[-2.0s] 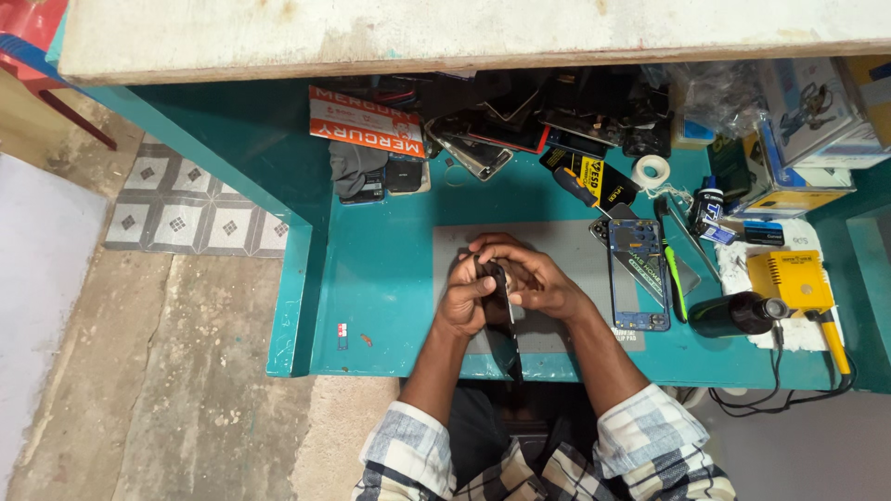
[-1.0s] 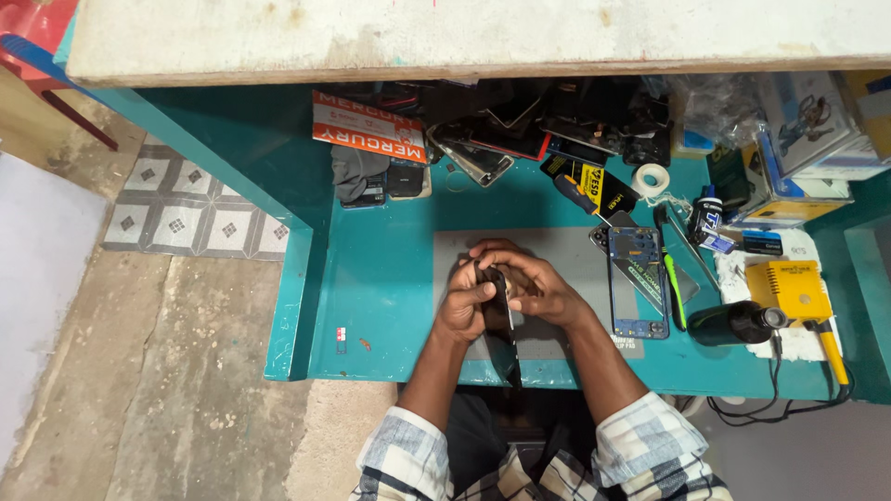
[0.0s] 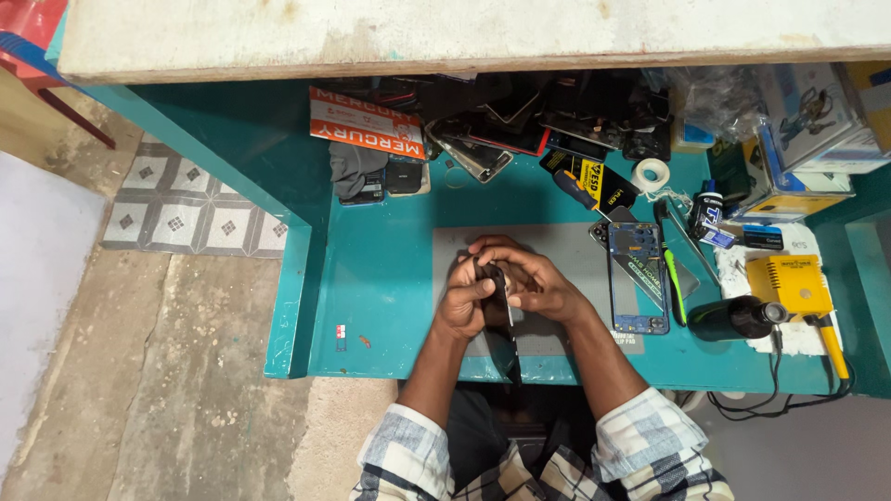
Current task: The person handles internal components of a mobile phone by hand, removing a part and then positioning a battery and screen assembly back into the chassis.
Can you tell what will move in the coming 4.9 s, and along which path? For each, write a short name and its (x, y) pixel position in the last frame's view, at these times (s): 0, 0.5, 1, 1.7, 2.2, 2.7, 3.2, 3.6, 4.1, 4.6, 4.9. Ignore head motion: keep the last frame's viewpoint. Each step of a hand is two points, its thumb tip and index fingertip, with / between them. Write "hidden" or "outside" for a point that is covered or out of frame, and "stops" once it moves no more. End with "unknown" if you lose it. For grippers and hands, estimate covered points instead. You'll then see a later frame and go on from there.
black smartphone with back cover removed: (498, 323) (499, 322) (501, 301) (536, 280) (520, 290) (520, 292) (518, 293) (516, 292) stops
left hand: (493, 283)/(501, 273) (491, 281)/(500, 276) (486, 262)/(490, 256) (475, 250)/(487, 245) (504, 308)/(486, 263) (504, 326)/(487, 260) (493, 325)/(487, 257) (491, 313)/(485, 254) stops
right hand: (514, 301)/(482, 263) (515, 300)/(481, 262) (510, 280)/(493, 244) (554, 297)/(554, 272) (555, 307)/(535, 292) (555, 313)/(530, 296) (551, 321)/(529, 305) (495, 319)/(502, 281) (479, 327)/(493, 282) stops

